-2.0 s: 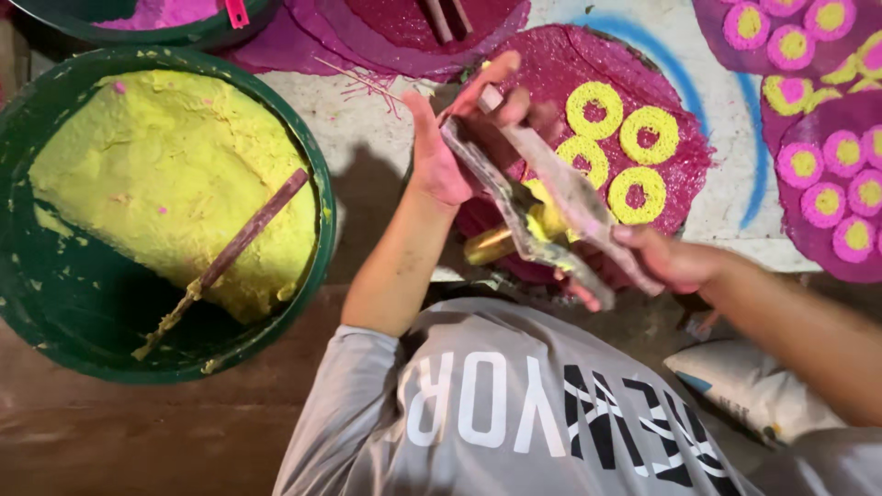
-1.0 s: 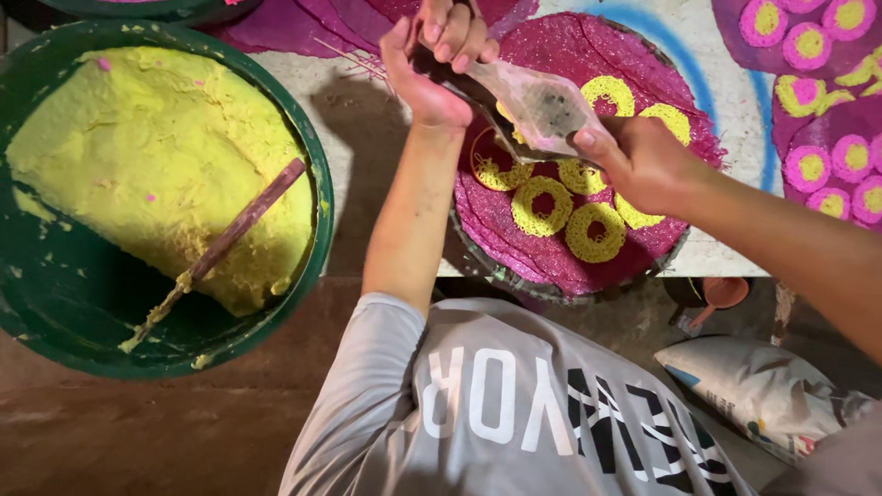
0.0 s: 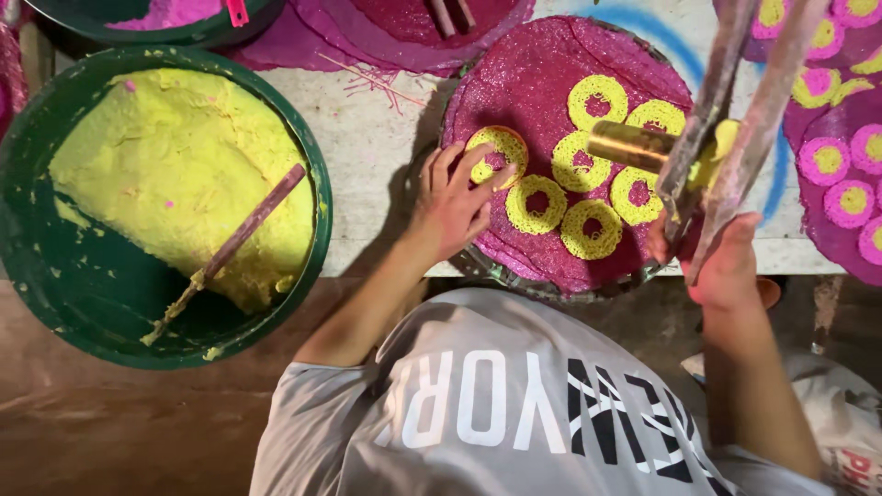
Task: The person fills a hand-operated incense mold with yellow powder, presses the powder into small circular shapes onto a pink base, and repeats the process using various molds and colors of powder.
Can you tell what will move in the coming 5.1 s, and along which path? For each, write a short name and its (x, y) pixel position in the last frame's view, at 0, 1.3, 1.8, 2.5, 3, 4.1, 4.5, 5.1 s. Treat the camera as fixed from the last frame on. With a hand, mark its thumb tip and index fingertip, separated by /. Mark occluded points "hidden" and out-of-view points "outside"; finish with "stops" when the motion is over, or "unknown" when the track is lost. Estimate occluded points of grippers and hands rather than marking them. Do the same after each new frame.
wooden hand press with brass barrel: (706, 154) (751, 171) (592, 120) (565, 60) (593, 28) (612, 445) (487, 332) (125, 354)
orange ring mold: (496, 157) (536, 90) (537, 95) (538, 104) stops
left hand: (489, 205)/(515, 171) (534, 133)/(528, 25) outside outside/(478, 12) (489, 20)/(527, 49) (567, 397)/(569, 381) (434, 409)/(487, 343) (193, 336)/(183, 331)
right hand: (766, 222)/(666, 217) (771, 246)/(688, 223) (652, 124)/(624, 179) (611, 66)/(634, 110) (647, 54)/(631, 88) (749, 471)/(724, 405) (694, 200)/(721, 188) (310, 228)/(276, 215)

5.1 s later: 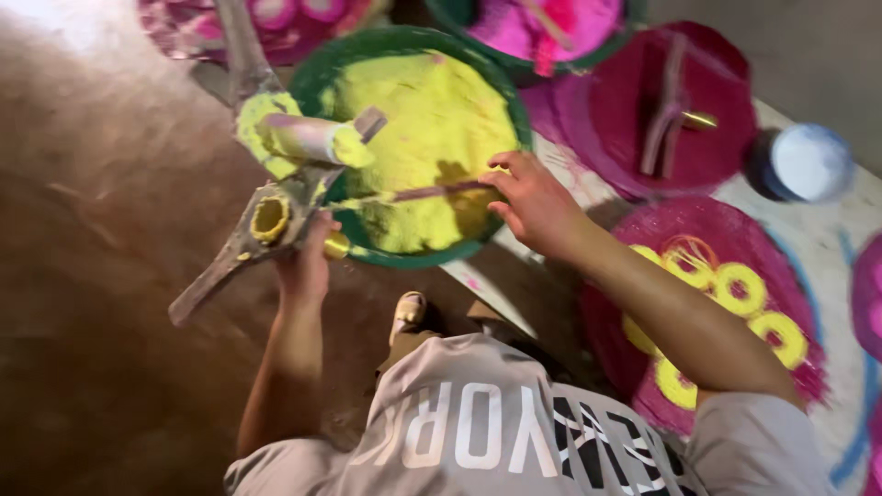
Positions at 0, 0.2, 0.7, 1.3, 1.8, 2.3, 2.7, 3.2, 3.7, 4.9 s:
wooden hand press with brass barrel: (276, 186) (270, 167) (293, 123) (281, 119) (305, 107) (375, 140) (365, 137) (359, 123) (338, 83) (578, 220)
long wooden stick with yellow-coated tip: (420, 194) (431, 204) (460, 116) (437, 194) (455, 174) (480, 160) (517, 132) (510, 110) (403, 92) hidden
left hand: (324, 215)/(318, 207) (316, 195)/(278, 167) (328, 146)/(308, 124) (314, 129)/(287, 98) (324, 115)/(288, 71) (390, 177)/(386, 113) (374, 175)/(366, 112) (378, 154)/(365, 84) (354, 87)/(330, 52) (506, 270)/(544, 261)
right hand: (492, 210)/(485, 183) (437, 207)/(440, 190) (444, 117)/(425, 99) (406, 198)/(409, 193) (461, 182)/(455, 174) (430, 172)/(426, 152) (442, 158)/(437, 148) (417, 126)/(422, 122) (411, 124)/(392, 83) (722, 222)/(743, 145)

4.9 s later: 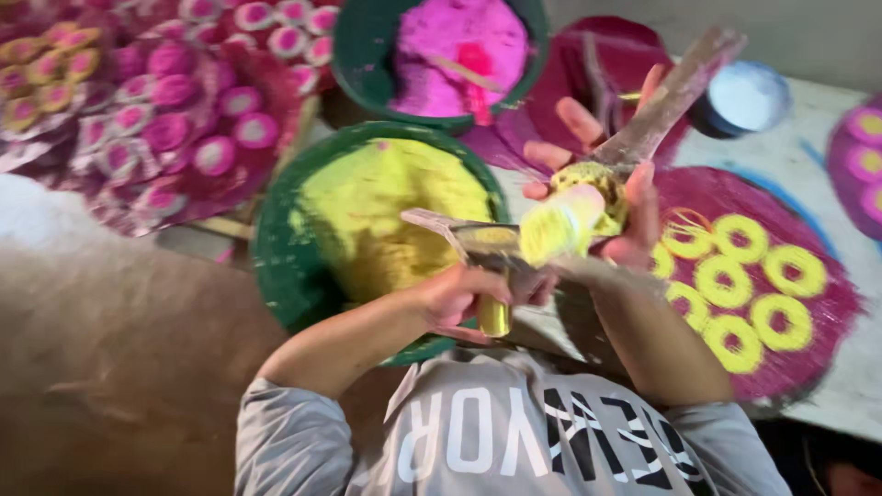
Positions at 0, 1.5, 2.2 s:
wooden hand press with brass barrel: (537, 227) (430, 243) (371, 259)
orange ring mold: (685, 231) (685, 231) (644, 235)
left hand: (497, 296)/(529, 272) (494, 274)/(489, 255) (433, 285)/(432, 279)
right hand: (655, 183)/(643, 107) (632, 279)/(630, 275) (632, 260)/(640, 249)

